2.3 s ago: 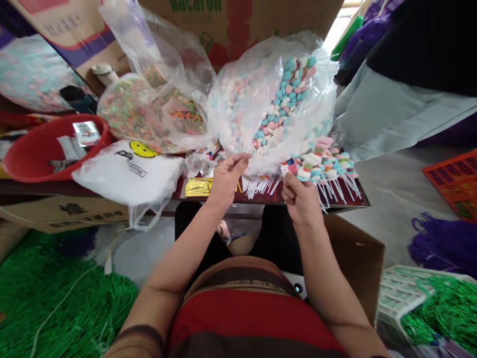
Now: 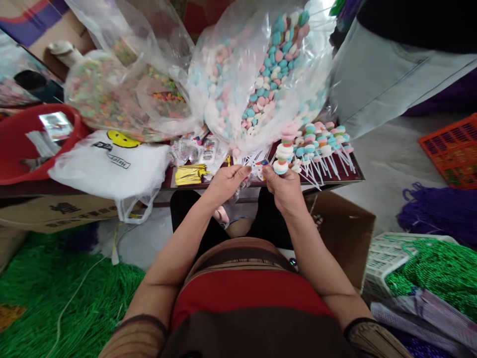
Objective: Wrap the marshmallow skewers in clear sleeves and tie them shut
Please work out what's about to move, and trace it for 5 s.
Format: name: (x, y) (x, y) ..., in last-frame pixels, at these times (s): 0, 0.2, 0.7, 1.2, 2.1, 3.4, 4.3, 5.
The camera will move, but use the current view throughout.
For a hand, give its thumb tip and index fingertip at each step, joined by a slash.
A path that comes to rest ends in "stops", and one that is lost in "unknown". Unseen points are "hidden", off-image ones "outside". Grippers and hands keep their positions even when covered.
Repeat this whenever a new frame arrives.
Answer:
pastel marshmallow skewer with pink tip: (285, 151) (285, 151) (273, 151) (264, 150) (261, 177) (266, 187) (258, 192) (247, 172)
clear printed plastic sleeve: (257, 170) (250, 175) (244, 175) (241, 170) (226, 178) (241, 187) (250, 192) (206, 142)
left hand: (252, 166)/(240, 183) (249, 183)/(241, 186) (241, 175)/(237, 179) (236, 168)/(235, 175) (212, 175)/(219, 183) (234, 180)/(234, 189) (252, 200)/(252, 198) (222, 167)/(227, 162)
right hand: (261, 165)/(268, 173) (258, 163)/(264, 175) (247, 168)/(251, 169) (253, 167)/(252, 166) (289, 183)/(280, 176) (290, 188)/(287, 188) (279, 189)/(276, 193) (268, 185)/(265, 187)

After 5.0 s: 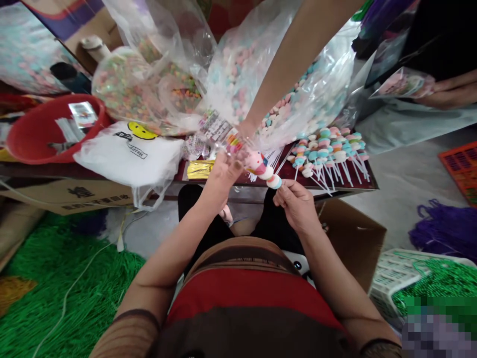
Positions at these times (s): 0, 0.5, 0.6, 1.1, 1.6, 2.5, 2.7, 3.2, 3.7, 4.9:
pastel marshmallow skewer with pink tip: (262, 170) (250, 174) (250, 175) (242, 156) (236, 154) (233, 150) (234, 155) (234, 151) (231, 158) (276, 177)
clear printed plastic sleeve: (226, 136) (226, 146) (228, 146) (232, 140) (234, 151) (231, 146) (232, 151) (232, 150) (229, 156) (277, 175)
left hand: (241, 161)/(243, 158) (242, 143)/(253, 150) (247, 147)/(253, 154) (257, 163)/(259, 165) (227, 162)/(246, 148) (253, 162)/(257, 166) (259, 174)/(265, 173) (253, 171)/(253, 182) (239, 162)/(249, 162) (270, 196)/(268, 205)
right hand: (281, 185)/(277, 187) (268, 193)/(263, 201) (267, 193)/(260, 202) (260, 196)/(253, 198) (264, 194)/(260, 197) (251, 191)/(253, 195) (256, 187)/(256, 193) (256, 189)/(258, 196) (254, 191)/(256, 199) (262, 191)/(260, 179)

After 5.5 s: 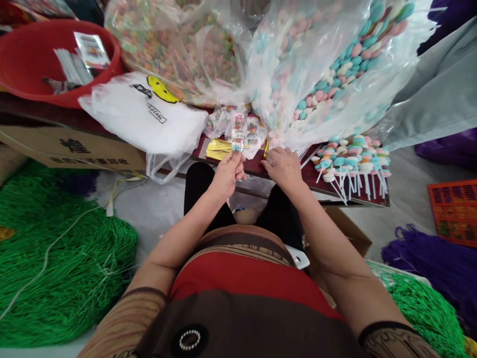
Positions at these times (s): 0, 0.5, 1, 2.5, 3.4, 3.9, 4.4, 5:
pastel marshmallow skewer with pink tip: (238, 133) (240, 133) (251, 126) (280, 142) (283, 145) (292, 152) (291, 151) (287, 146)
clear printed plastic sleeve: (238, 130) (240, 130) (252, 122) (282, 138) (284, 142) (294, 149) (294, 148) (289, 143)
gold twist tie: (266, 149) (267, 146) (266, 165) (276, 161) (278, 165) (281, 171) (280, 167) (278, 164)
left hand: (241, 143)/(241, 159) (243, 145)/(244, 160) (255, 141)/(255, 153) (274, 154)/(268, 166) (271, 160)/(271, 172) (275, 166)/(271, 179) (277, 161)/(271, 170) (274, 159)/(271, 169)
right hand: (264, 160)/(265, 155) (272, 153)/(271, 146) (267, 164)/(267, 165) (277, 160)/(275, 167) (277, 162)/(276, 169) (280, 169)/(278, 171) (282, 166)/(282, 174) (277, 166)/(273, 168)

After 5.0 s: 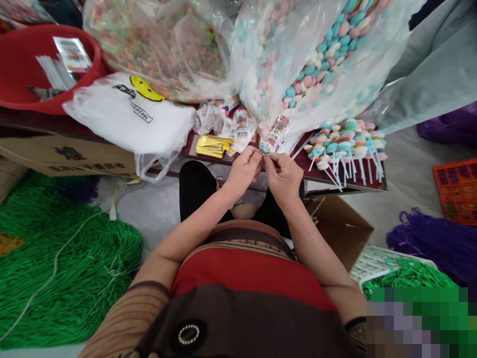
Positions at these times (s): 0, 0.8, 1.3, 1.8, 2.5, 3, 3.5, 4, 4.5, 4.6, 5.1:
pastel marshmallow skewer with pink tip: (274, 136) (257, 162) (245, 181) (271, 187) (336, 238) hidden hidden hidden hidden hidden hidden
clear printed plastic sleeve: (276, 133) (257, 163) (244, 185) (271, 187) (337, 240) hidden hidden hidden hidden hidden hidden
gold twist tie: (264, 155) (259, 156) (254, 157) hidden hidden hidden hidden hidden hidden hidden hidden
pastel marshmallow skewer with blue tip: hidden hidden hidden hidden hidden (320, 142) (316, 145) (309, 140) (311, 117) (306, 119) (315, 125)
clear printed plastic sleeve: hidden hidden hidden hidden hidden (242, 128) (242, 128) (243, 129) (279, 137) (282, 143) (281, 154)
left hand: (262, 150)/(260, 161) (285, 186)/(296, 192) (240, 133)/(248, 170) unknown
right hand: (265, 157)/(262, 160) (265, 153)/(270, 159) (258, 156)/(259, 160) (268, 170)/(270, 174) (338, 202)/(338, 203) (303, 154)/(303, 160) (297, 159)/(297, 165) (293, 165)/(292, 168) (296, 153)/(297, 150) (297, 144)/(301, 154) (296, 148)/(306, 163)

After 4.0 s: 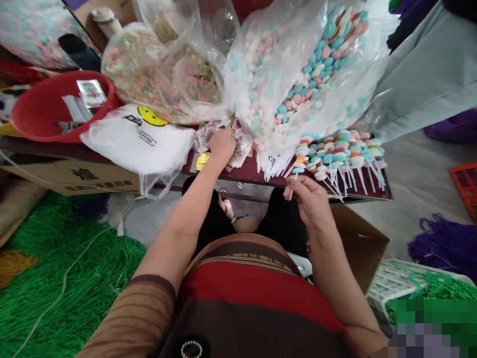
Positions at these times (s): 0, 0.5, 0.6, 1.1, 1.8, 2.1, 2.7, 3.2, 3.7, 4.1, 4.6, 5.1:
pastel marshmallow skewer with blue tip: (302, 155) (301, 134) (297, 135) (305, 142) (305, 147) (296, 151) (299, 153) (302, 155) (291, 154) (287, 153) (296, 178) (286, 184)
clear printed plastic sleeve: (240, 145) (271, 154) (274, 160) (274, 169) (272, 171) (268, 175) (269, 183) (268, 182) (266, 179) (261, 178) (253, 166) (252, 175)
left hand: (231, 128)/(233, 137) (251, 157)/(261, 157) (255, 163)/(264, 165) (254, 171)/(256, 169) (257, 168)/(250, 177) (260, 169)/(252, 178) (264, 176)/(256, 180) (259, 172)/(254, 183) (257, 172)/(250, 186) (242, 160)/(239, 181) (231, 153)/(231, 180) (237, 160)/(235, 180)
right hand: (288, 179)/(288, 181) (290, 168)/(291, 165) (290, 159)/(296, 168) (288, 164)/(301, 177) (290, 168)/(297, 185) (283, 173)/(290, 185) (285, 172)/(283, 183) (287, 171)/(289, 188) (278, 176)/(280, 186) (279, 176)/(276, 181) (307, 201)/(295, 205) (318, 202)/(308, 197)

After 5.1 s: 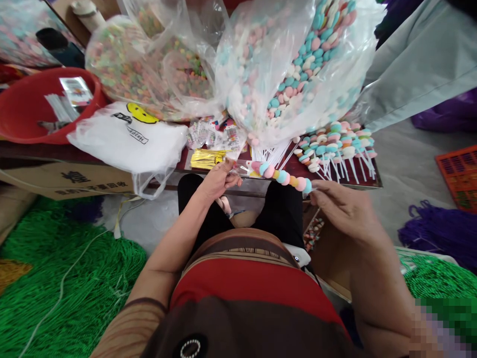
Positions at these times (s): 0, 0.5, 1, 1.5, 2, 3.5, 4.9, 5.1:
pastel marshmallow skewer with blue tip: (281, 177) (286, 177) (275, 182) (267, 180) (258, 168) (244, 148) (249, 141) (254, 143)
clear printed plastic sleeve: (246, 169) (251, 171) (254, 178) (254, 175) (241, 153) (242, 143) (248, 137) (254, 139)
left hand: (231, 155)/(231, 175) (238, 155)/(233, 175) (245, 165)/(239, 180) (247, 163)/(243, 173) (233, 162)/(255, 153) (261, 168)/(266, 162) (261, 165)/(266, 164) (267, 169)/(269, 169)
right hand: (312, 192)/(302, 189) (320, 184)/(318, 186) (307, 191)/(301, 192) (296, 191)/(291, 191) (283, 184)/(276, 185) (262, 187)/(255, 192) stops

